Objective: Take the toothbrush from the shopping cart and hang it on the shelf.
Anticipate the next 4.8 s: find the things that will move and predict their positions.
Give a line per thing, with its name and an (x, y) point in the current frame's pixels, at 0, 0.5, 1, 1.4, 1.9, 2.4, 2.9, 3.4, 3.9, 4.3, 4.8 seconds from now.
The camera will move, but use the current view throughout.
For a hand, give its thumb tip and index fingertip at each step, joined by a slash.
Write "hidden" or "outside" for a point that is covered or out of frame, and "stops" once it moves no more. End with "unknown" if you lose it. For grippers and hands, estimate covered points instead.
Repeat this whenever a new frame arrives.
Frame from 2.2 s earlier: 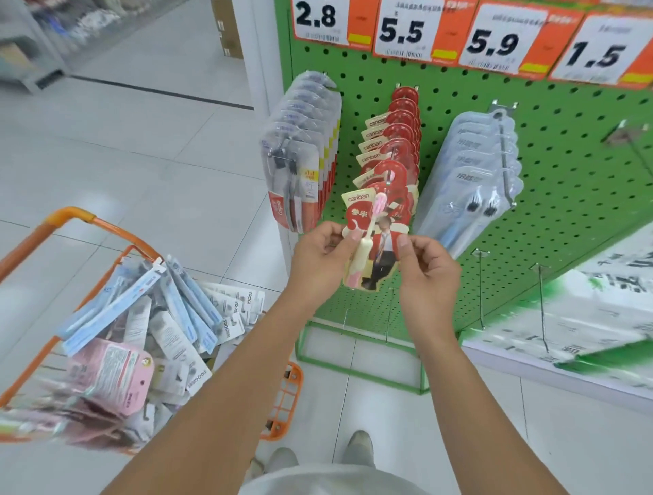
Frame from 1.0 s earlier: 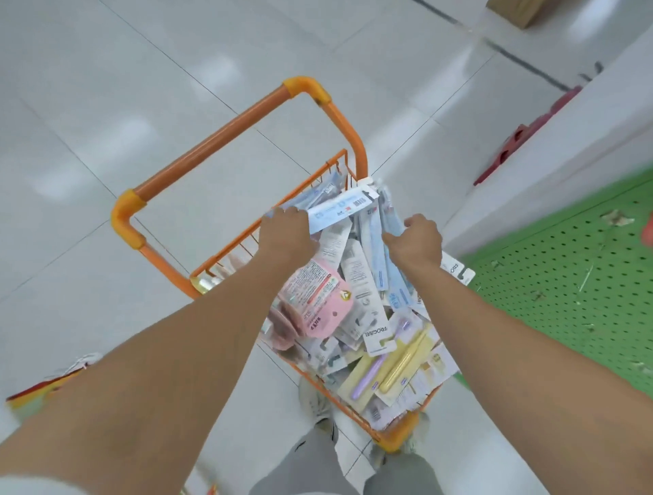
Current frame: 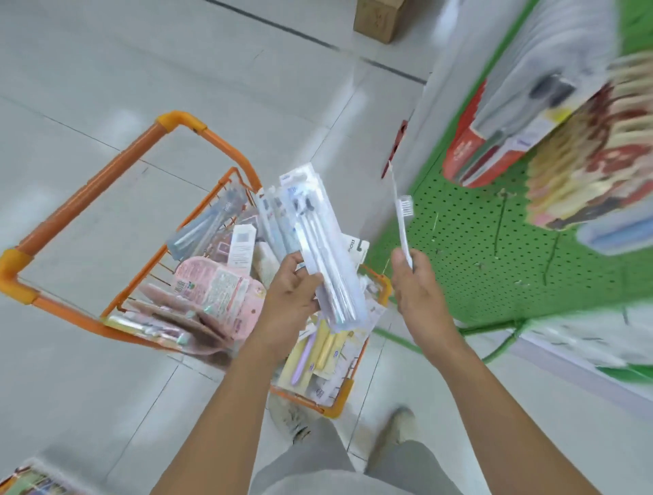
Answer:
pale blue twin toothbrush pack: (324, 250) outside outside outside outside outside outside outside stops
pale blue single toothbrush pack: (402, 223) outside outside outside outside outside outside outside outside outside outside
left hand: (318, 278)/(321, 262) (617, 381)/(605, 334) outside outside outside outside outside outside outside outside (557, 343)/(563, 340)
right hand: (397, 246)/(385, 257) outside outside outside outside outside outside outside outside outside (572, 356)/(567, 353)

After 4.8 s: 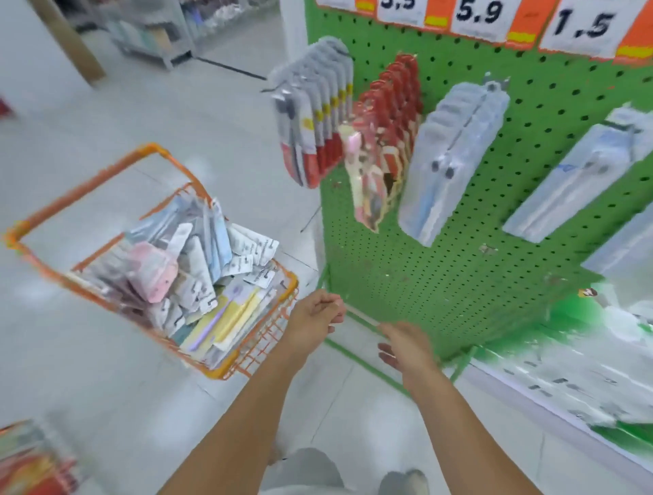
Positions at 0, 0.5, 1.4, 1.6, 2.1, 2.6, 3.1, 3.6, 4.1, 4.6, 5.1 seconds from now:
pale blue single toothbrush pack: hidden (205, 237) (205, 237) (205, 237) (201, 237) (156, 271) (150, 252) (252, 267) (414, 343) (489, 314) (519, 289)
pale blue single toothbrush pack: hidden (193, 227) (193, 227) (193, 227) (193, 227) (200, 228) (156, 235) (240, 280) (473, 410) outside outside
left hand: (337, 306)/(341, 304) (131, 286)/(128, 285) (162, 263)/(161, 263) (170, 273)/(169, 271) (168, 263)/(179, 275) (162, 264)/(163, 261) (149, 238)/(168, 242) (258, 299)/(265, 284) (442, 373)/(448, 378) (544, 336)/(529, 354) (585, 303)/(568, 326)
right hand: (375, 329)/(385, 332) (179, 291)/(186, 293) (190, 271)/(198, 273) (187, 269)/(201, 267) (198, 255)/(198, 257) (211, 256)/(219, 256) (195, 277)/(196, 273) (257, 285)/(271, 270) (477, 367)/(483, 365) outside outside

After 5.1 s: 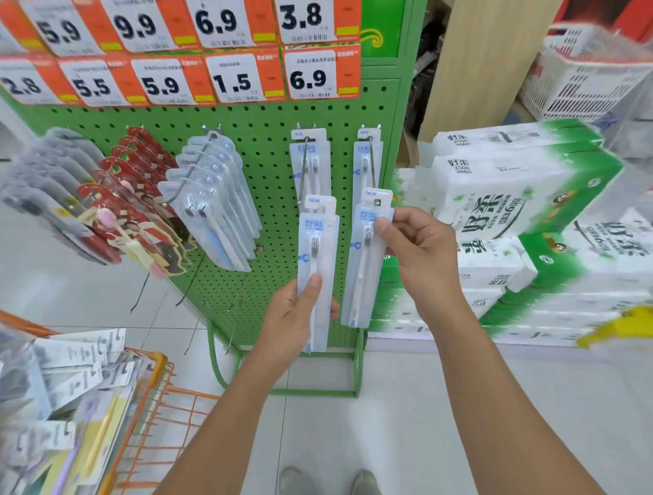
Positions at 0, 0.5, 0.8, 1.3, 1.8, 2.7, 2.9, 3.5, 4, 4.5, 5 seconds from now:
pale blue single toothbrush pack: (317, 274) (330, 280) (339, 278) (367, 272) (371, 200) hidden hidden hidden hidden hidden (369, 194)
pale blue single toothbrush pack: (366, 258) (360, 171) (360, 171) (360, 171) (360, 171) hidden hidden hidden hidden hidden hidden
pale blue twin toothbrush pack: outside outside outside outside outside outside outside outside outside outside (99, 357)
pale blue twin toothbrush pack: outside outside outside outside outside outside outside outside outside outside (106, 337)
left hand: (318, 272)/(332, 290) (329, 282)/(334, 286) (337, 286)/(344, 279) (368, 277)/(372, 269) (327, 292)/(325, 283) outside outside outside outside outside (86, 370)/(88, 356)
right hand: (380, 223)/(376, 219) (390, 161)/(391, 171) (369, 250)/(357, 258) (386, 250)/(383, 248) (383, 187)/(383, 192) outside outside outside outside outside (67, 361)/(119, 340)

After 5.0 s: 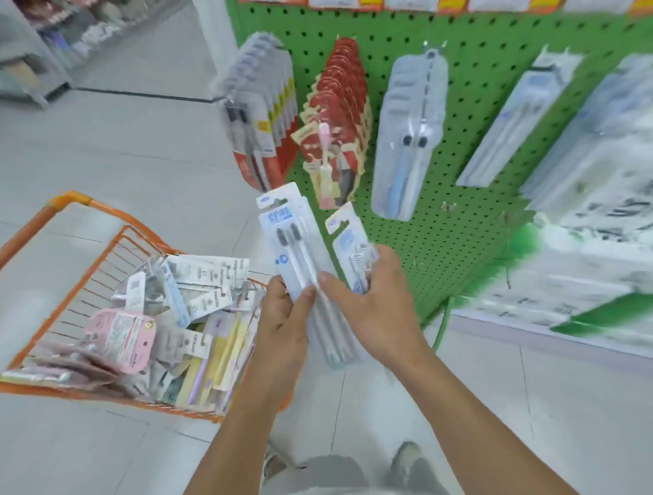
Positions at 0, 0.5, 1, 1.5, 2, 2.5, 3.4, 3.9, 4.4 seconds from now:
pale blue twin toothbrush pack: (308, 276) (441, 285) (466, 246) (485, 244) (493, 219) (542, 220) (522, 138) hidden hidden
pale blue twin toothbrush pack: (355, 255) (546, 314) (587, 230) (555, 176) (521, 130) (626, 85) (626, 85) hidden hidden
left hand: (314, 285)/(315, 272) (455, 299)/(456, 269) (479, 253)/(484, 232) (499, 247)/(500, 224) (511, 226)/(513, 201) (540, 233)/(546, 213) (474, 248)/(468, 240) (233, 319)/(230, 318) (126, 298)/(115, 306)
right hand: (320, 271)/(346, 261) (523, 290)/(521, 275) (593, 216)/(585, 205) (563, 166)/(556, 203) (532, 132)/(503, 162) (593, 201)/(585, 184) (552, 128)/(531, 154) (303, 314)/(301, 319) (165, 300)/(178, 295)

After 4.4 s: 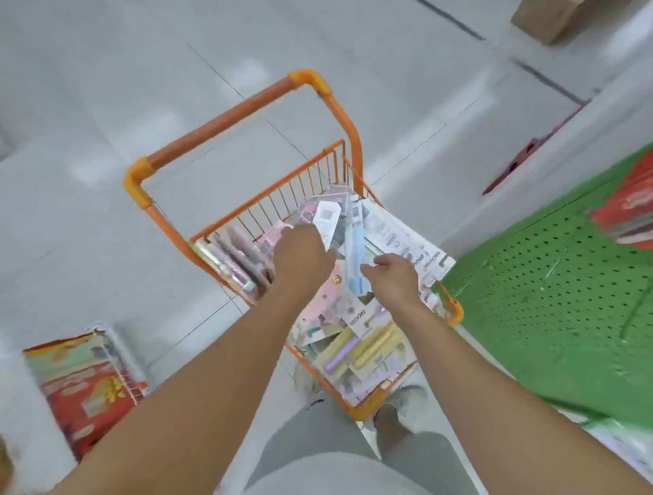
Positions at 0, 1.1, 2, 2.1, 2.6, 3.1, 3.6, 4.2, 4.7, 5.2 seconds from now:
pale blue single toothbrush pack: (355, 247) (369, 228) (380, 211) (397, 214) (582, 341) outside outside outside outside hidden
white, yellow and blue toothbrush pack: (324, 227) (311, 207) (337, 243) (340, 246) (354, 264) stops
left hand: (332, 240)/(313, 239) (310, 192)/(312, 194) (386, 218)/(375, 218) (400, 229)/(391, 216) (584, 352)/(598, 338) outside outside outside outside (435, 357)/(428, 358)
right hand: (364, 264)/(373, 262) (374, 237)/(378, 241) (381, 255)/(388, 255) (387, 263)/(393, 258) (623, 338)/(626, 335) unknown

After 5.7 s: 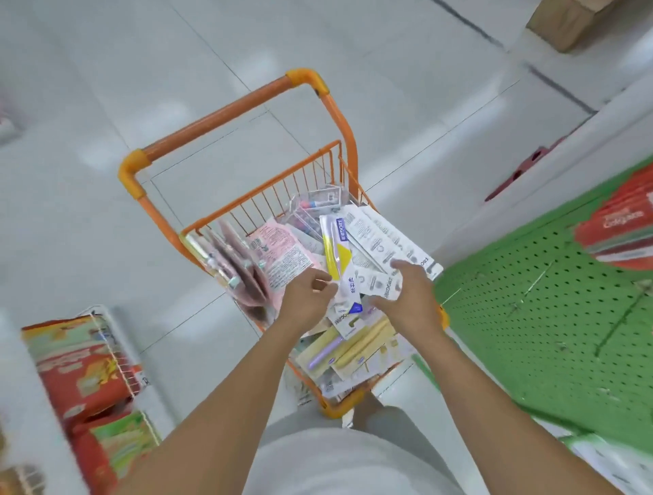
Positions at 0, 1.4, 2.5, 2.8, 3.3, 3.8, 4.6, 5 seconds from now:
white, yellow and blue toothbrush pack: (375, 283) (354, 277) (431, 342) (508, 410) (539, 443) (486, 350) (557, 278) (557, 278)
white, yellow and blue toothbrush pack: hidden hidden (425, 311) (499, 389) (505, 416) (441, 335) (451, 318) (468, 337)
left hand: (334, 284)/(332, 281) (343, 281)/(354, 267) (442, 317)/(458, 311) (539, 411)/(549, 384) (531, 415)/(547, 413) (462, 330)/(468, 313) (466, 312)/(469, 305) (482, 334)/(485, 325)
right hand: (370, 300)/(391, 267) (383, 280)/(381, 292) (511, 326)/(470, 327) (561, 372)/(568, 394) (594, 420)/(594, 418) (529, 329)/(531, 326) (551, 281)/(552, 282) (502, 338)/(499, 333)

